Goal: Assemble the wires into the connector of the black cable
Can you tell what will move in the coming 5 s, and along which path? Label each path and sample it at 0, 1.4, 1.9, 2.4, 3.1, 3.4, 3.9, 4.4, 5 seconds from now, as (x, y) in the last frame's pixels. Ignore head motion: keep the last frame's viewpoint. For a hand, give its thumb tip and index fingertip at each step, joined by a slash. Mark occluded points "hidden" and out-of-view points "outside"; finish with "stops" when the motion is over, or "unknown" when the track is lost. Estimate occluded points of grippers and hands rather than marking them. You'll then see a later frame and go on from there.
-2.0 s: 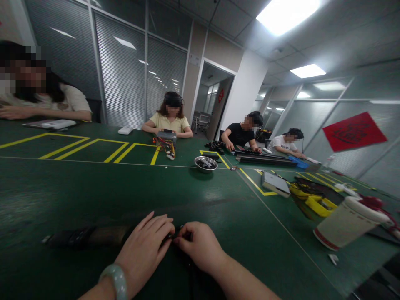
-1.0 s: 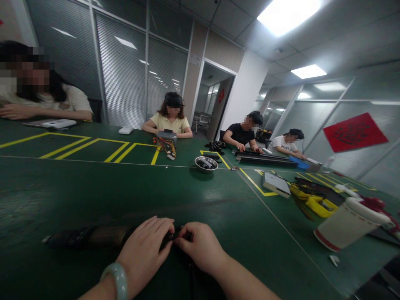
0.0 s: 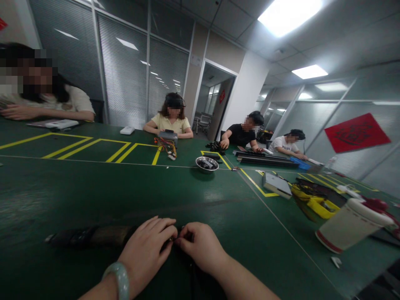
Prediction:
left hand: (169, 241)/(175, 240) (168, 238)/(174, 236) (166, 238)/(174, 233) (167, 238)/(173, 233) (170, 237)/(174, 237) (171, 237)/(176, 235) (169, 238)/(175, 234) (168, 238)/(173, 231) (169, 238)/(172, 233)

